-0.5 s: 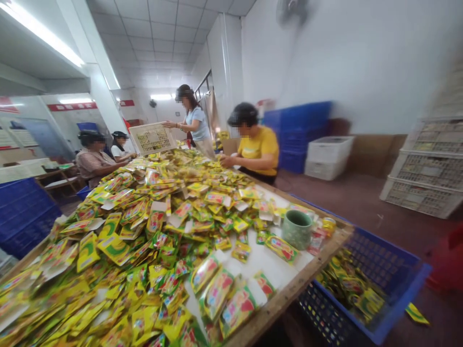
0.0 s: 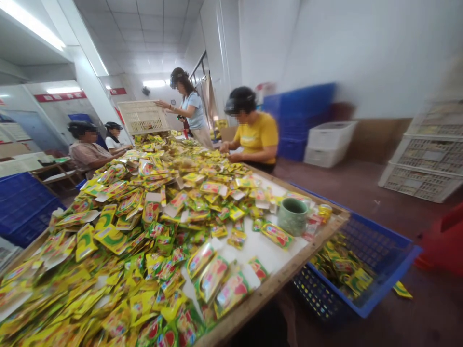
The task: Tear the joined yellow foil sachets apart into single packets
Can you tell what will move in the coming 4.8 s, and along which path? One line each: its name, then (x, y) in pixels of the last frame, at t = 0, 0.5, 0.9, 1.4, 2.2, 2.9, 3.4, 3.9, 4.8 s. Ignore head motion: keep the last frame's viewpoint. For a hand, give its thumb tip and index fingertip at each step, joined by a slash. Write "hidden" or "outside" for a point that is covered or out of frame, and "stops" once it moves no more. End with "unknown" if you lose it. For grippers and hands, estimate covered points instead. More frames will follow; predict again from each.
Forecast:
small yellow printed carton: hidden hidden hidden outside outside outside (327, 273) hidden hidden
small yellow printed carton: (231, 291) (231, 291) (231, 291) (231, 291) (231, 291) (231, 291) (234, 284) outside outside

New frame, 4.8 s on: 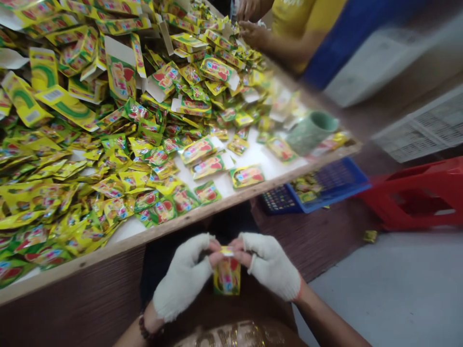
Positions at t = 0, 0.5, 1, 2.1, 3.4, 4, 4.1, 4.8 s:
small yellow printed carton: (227, 273) (228, 277) (324, 192) hidden hidden hidden hidden hidden
small yellow printed carton: (247, 175) (247, 175) (251, 175) hidden (231, 254) hidden hidden hidden
small yellow printed carton: (197, 151) (197, 151) (197, 151) (197, 151) (197, 151) (211, 173) (229, 213) (223, 268)
left hand: (221, 253)/(220, 255) (215, 265)/(223, 263) (241, 183)/(244, 182) unknown
right hand: (232, 251)/(231, 258) (234, 267)/(230, 271) (323, 202)/(314, 195) unknown

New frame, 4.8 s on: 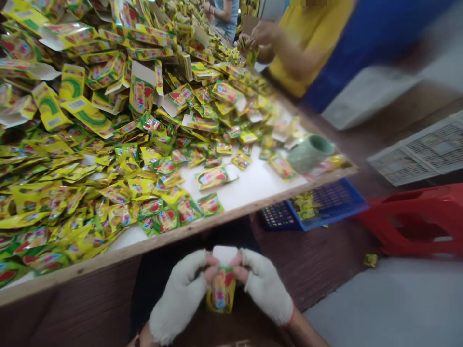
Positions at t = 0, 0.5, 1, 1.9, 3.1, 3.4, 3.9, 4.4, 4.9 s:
small yellow printed carton: (222, 284) (224, 286) (223, 294) hidden hidden hidden hidden hidden hidden
small yellow printed carton: (214, 177) (214, 177) (214, 177) (231, 259) (231, 287) (232, 287) (240, 286) hidden hidden
left hand: (216, 265)/(217, 262) (220, 263)/(220, 267) (216, 285)/(225, 284) (222, 257)/(215, 238) (226, 266)/(225, 269) (223, 268)/(226, 275) (222, 272)/(232, 256) (175, 220)/(169, 207) (171, 231)/(169, 234)
right hand: (230, 268)/(232, 266) (233, 265)/(230, 268) (229, 285)/(221, 283) (234, 255)/(225, 229) (239, 268)/(233, 268) (240, 266)/(235, 269) (249, 266)/(245, 260) (285, 241)/(278, 228) (199, 205)/(199, 206)

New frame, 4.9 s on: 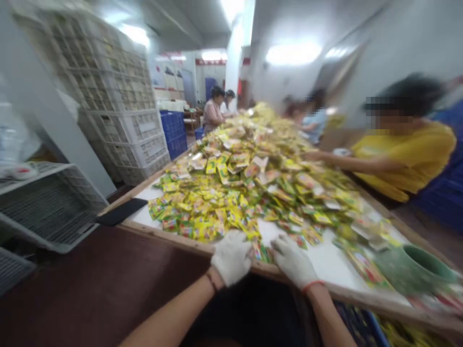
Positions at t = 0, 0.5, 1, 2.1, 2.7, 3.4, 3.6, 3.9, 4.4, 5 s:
green and yellow foil sachets: hidden hidden hidden (288, 255) (282, 257) (281, 253) (283, 251) (284, 249) (263, 223) (272, 223)
left hand: (252, 253)/(248, 255) (252, 253)/(250, 254) (251, 251)/(249, 252) (255, 252)/(254, 248) (256, 254)/(252, 249) (234, 208)/(236, 209) (218, 182)/(220, 184) (226, 193)/(225, 192) (250, 202)/(245, 206) (265, 216)/(259, 218)
right hand: (273, 249)/(271, 251) (271, 250)/(272, 257) (275, 262)/(272, 258) (281, 256)/(278, 247) (280, 253)/(278, 247) (279, 247)/(279, 245) (283, 245)/(281, 245) (281, 241)/(280, 241) (266, 223)/(264, 219) (275, 221)/(273, 221)

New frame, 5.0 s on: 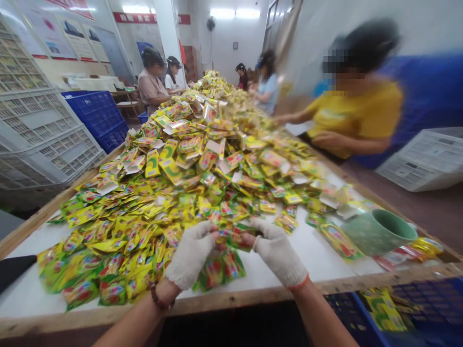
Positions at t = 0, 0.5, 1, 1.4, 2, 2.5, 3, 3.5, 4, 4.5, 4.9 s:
green and yellow foil sachets: (239, 236) (248, 227) (279, 212) (274, 224) (278, 226) (280, 229) (280, 247) (271, 243) (268, 246) hidden hidden
small yellow printed carton: hidden hidden hidden (251, 232) (247, 256) (246, 242) (251, 245) (254, 249) (259, 249) (260, 244) (266, 252)
left hand: (226, 233)/(220, 233) (244, 233)/(233, 234) (259, 183)/(262, 186) (236, 229)/(255, 226) (253, 254)/(233, 231) (246, 249)/(243, 230) (247, 250)/(259, 229) (244, 254)/(257, 235) (249, 253)/(262, 236) (251, 247)/(261, 232) (267, 258)/(276, 239)
right hand: (241, 232)/(240, 230) (244, 232)/(245, 219) (275, 207)/(275, 201) (273, 216)/(269, 210) (275, 220)/(278, 214) (280, 221)/(278, 217) (281, 244)/(272, 235) (267, 238)/(267, 237) (272, 248)/(268, 253) (279, 246)/(265, 239) (272, 255)/(276, 276)

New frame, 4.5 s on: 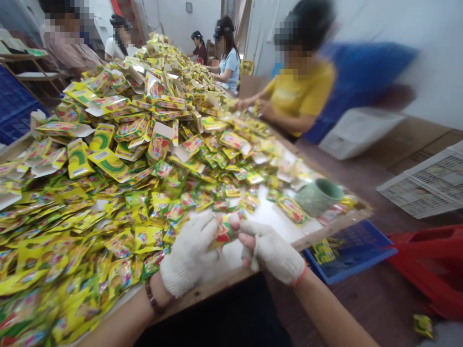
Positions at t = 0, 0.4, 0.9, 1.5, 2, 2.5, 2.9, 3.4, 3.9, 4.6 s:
small yellow printed carton: (223, 233) (228, 241) (236, 250) (234, 245) stops
yellow foil sachets: (249, 203) (249, 203) (250, 203) (262, 206) (265, 224) (339, 227) (296, 220) (269, 214) hidden hidden
small yellow printed carton: (292, 209) (292, 209) (292, 209) (292, 209) (292, 209) (300, 217) (261, 219) (248, 218) (255, 223) (276, 231)
left hand: (213, 239)/(223, 222) (229, 247)/(236, 226) (231, 240)/(227, 242) (235, 213)/(237, 210) (269, 217)/(262, 216) (290, 216)/(293, 207) (258, 226)/(259, 211) (239, 226)/(246, 207) (249, 229)/(253, 215) (233, 185)/(232, 179)
right hand: (238, 235)/(227, 228) (230, 246)/(237, 264) (258, 202)/(260, 203) (264, 202)/(261, 201) (263, 222)/(261, 208) (339, 220)/(330, 213) (292, 216)/(290, 212) (270, 216)/(269, 211) (264, 227)/(253, 232) (264, 197)/(269, 193)

